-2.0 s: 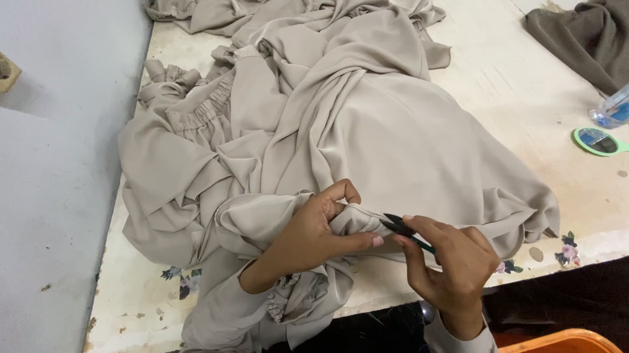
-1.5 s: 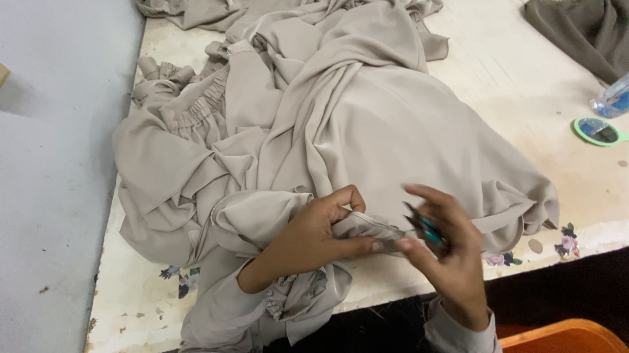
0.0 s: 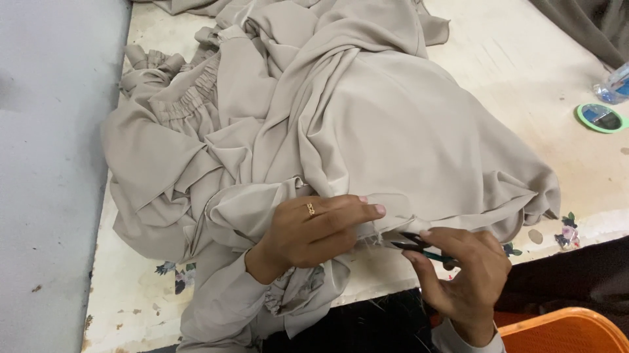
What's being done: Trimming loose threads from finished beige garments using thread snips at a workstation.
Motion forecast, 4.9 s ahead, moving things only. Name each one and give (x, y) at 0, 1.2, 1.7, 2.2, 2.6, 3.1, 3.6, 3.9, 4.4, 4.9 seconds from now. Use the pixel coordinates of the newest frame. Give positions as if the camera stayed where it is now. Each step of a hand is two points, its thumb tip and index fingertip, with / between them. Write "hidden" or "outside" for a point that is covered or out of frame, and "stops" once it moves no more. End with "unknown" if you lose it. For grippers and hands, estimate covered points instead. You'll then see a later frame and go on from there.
black and teal thread snips: (418, 244) (411, 240) (422, 239) (411, 248) (405, 245) (414, 271) (446, 275) (440, 275) (410, 248) (422, 248)
left hand: (353, 219)/(361, 223) (368, 224)/(358, 244) (369, 232)/(359, 249) (366, 218)/(352, 245) (373, 227)/(362, 245) (372, 217)/(358, 240) (376, 223)/(362, 251) (355, 216)/(342, 248) (364, 227)/(350, 252) (381, 242)/(372, 226)
right hand: (407, 247)/(428, 238) (404, 236)/(416, 230) (412, 238)/(423, 229) (404, 248)/(417, 238) (398, 246)/(415, 235) (406, 240)/(400, 241) (432, 249)/(418, 254) (409, 278)/(431, 249) (402, 248)/(420, 238) (386, 247)/(394, 240)

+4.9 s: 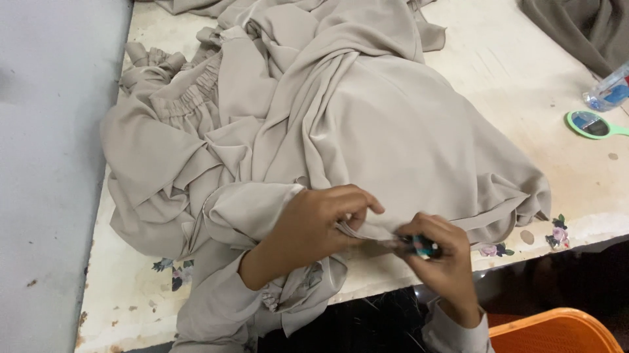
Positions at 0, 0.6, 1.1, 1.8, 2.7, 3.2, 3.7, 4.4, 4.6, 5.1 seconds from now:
black and teal thread snips: (421, 246) (450, 222) (408, 219) (392, 217) (543, 207) (431, 234) (470, 233) (459, 229) (435, 240) (458, 238)
left hand: (382, 238)/(373, 223) (382, 231)/(382, 192) (389, 237)/(377, 216) (383, 240)/(364, 223) (289, 181)/(297, 177) (291, 181)/(311, 193) (321, 187)/(322, 170) (353, 174)/(337, 185) (350, 174)/(344, 176) (387, 212)/(367, 211)
right hand: (385, 245)/(393, 238) (428, 223)/(452, 206) (407, 223)/(418, 210) (419, 232)/(399, 212) (542, 194)/(554, 195) (399, 245)/(397, 218) (433, 234)/(449, 210) (431, 230)/(450, 202) (406, 245)/(415, 202) (427, 232)/(429, 230)

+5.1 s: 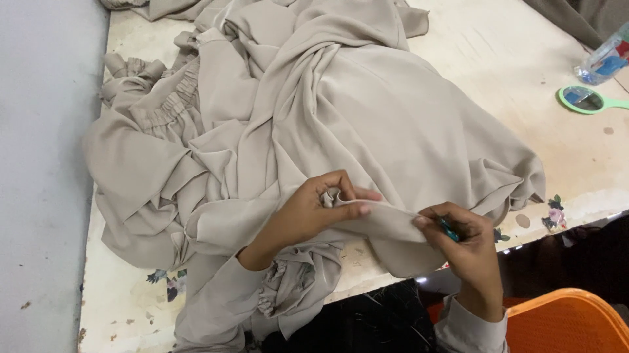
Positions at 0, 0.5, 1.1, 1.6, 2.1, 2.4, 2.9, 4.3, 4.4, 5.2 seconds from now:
black and teal thread snips: (447, 228) (408, 222) (397, 225) (391, 223) (419, 234) (412, 231) (404, 227) (387, 230) stops
left hand: (369, 208)/(349, 209) (371, 209)/(369, 193) (369, 214)/(373, 188) (371, 213)/(376, 189) (359, 195)/(368, 173) (355, 192)/(355, 204) (355, 197)/(368, 175) (367, 205)/(378, 181) (363, 205)/(374, 179) (361, 202)/(373, 178)
right hand: (416, 224)/(418, 222) (405, 217)/(413, 211) (396, 225)/(406, 214) (398, 227)/(404, 222) (413, 235)/(427, 220) (410, 229)/(419, 219) (401, 229)/(417, 220) (398, 233)/(400, 224) (398, 228)/(398, 223) (391, 239)/(395, 222)

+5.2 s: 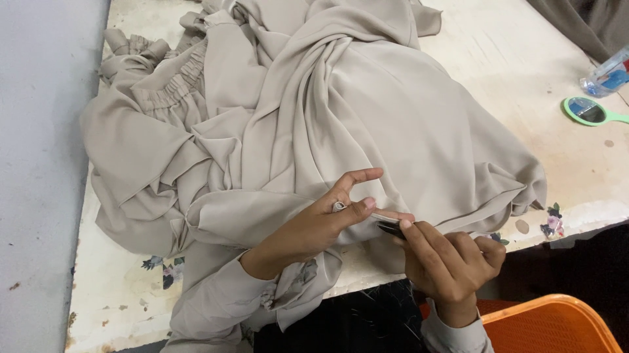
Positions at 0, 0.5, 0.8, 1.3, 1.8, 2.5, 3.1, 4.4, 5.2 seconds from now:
black and teal thread snips: (392, 227) (393, 226) (394, 226) (436, 237) (437, 229) (414, 223) (480, 237) (413, 243) (404, 232)
beige garment: (352, 146) (354, 147) (355, 146) (355, 147) (357, 145) (357, 145) (358, 148) (354, 182) (340, 171)
left hand: (373, 198)/(383, 175) (378, 201)/(386, 178) (378, 202)/(389, 189) (378, 201)/(384, 174) (369, 190)/(375, 160) (377, 202)/(386, 171) (384, 238)/(382, 224) (340, 288)/(320, 229) (351, 252)/(318, 241)
right hand: (400, 237)/(404, 221) (397, 235)/(406, 218) (408, 230)/(407, 222) (412, 227)/(414, 213) (420, 229)/(437, 216) (420, 225)/(425, 215) (469, 235)/(462, 227) (367, 255)/(368, 244) (361, 244)/(361, 232)

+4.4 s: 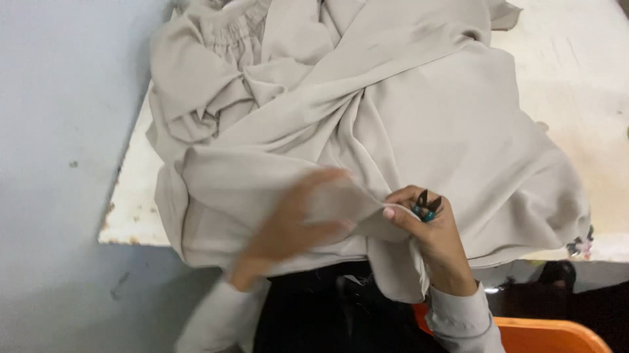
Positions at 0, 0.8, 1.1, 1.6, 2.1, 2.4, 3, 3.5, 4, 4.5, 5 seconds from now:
black and teal thread snips: (425, 208) (418, 195) (441, 189) (467, 183) (411, 211) (399, 203) (490, 178) (447, 160) (432, 152) (496, 180) (462, 171)
beige garment: (378, 142) (367, 128) (368, 138) (377, 128) (372, 129) (371, 129) (398, 120) (404, 100) (398, 97) (393, 109) (387, 119)
left hand: (347, 233)/(339, 177) (363, 201)/(335, 188) (371, 210)/(353, 194) (378, 185)/(349, 182) (378, 196)/(365, 203) (373, 198)/(359, 205) (424, 149)/(388, 134) (431, 154)/(406, 140) (423, 150)/(396, 141) (353, 139)/(349, 141) (377, 179)/(378, 165)
right hand: (378, 211)/(381, 202) (375, 200)/(376, 190) (408, 188)/(415, 168) (437, 191)/(460, 158) (405, 211)/(414, 201) (406, 206)/(408, 198) (456, 164)/(462, 161) (445, 163)/(458, 147) (443, 158)/(446, 146) (468, 161)/(473, 160) (438, 149)/(449, 143)

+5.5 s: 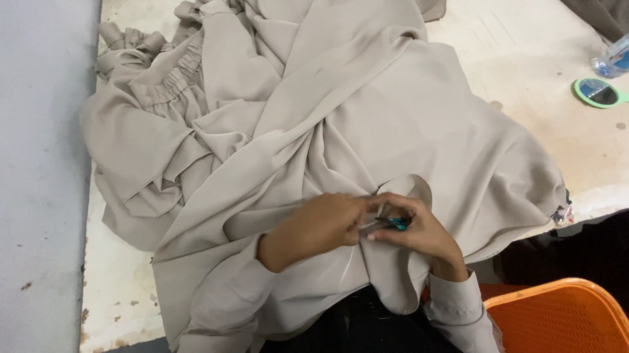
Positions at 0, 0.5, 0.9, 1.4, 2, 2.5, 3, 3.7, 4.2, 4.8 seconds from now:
black and teal thread snips: (390, 224) (488, 190) (572, 187) (425, 192) (536, 173) (365, 236) (475, 196) (458, 191) (313, 197) (444, 221)
beige garment: (351, 160) (352, 159) (351, 158) (349, 151) (347, 155) (353, 154) (340, 147) (340, 138) (347, 137) (342, 135)
left hand: (354, 231)/(354, 225) (272, 229)/(266, 211) (263, 182)/(270, 186) (312, 201)/(301, 206) (274, 187)/(276, 198) (222, 133)/(265, 125) (53, 130)/(65, 92) (101, 109)/(110, 100) (83, 114)/(98, 113) (372, 192)/(382, 201)
right hand: (368, 239)/(365, 210) (447, 174)/(451, 173) (548, 159)/(548, 165) (408, 196)/(397, 175) (526, 139)/(524, 144) (353, 238)/(353, 211) (487, 171)/(485, 177) (454, 199)/(463, 172) (323, 197)/(313, 187) (435, 187)/(439, 188)

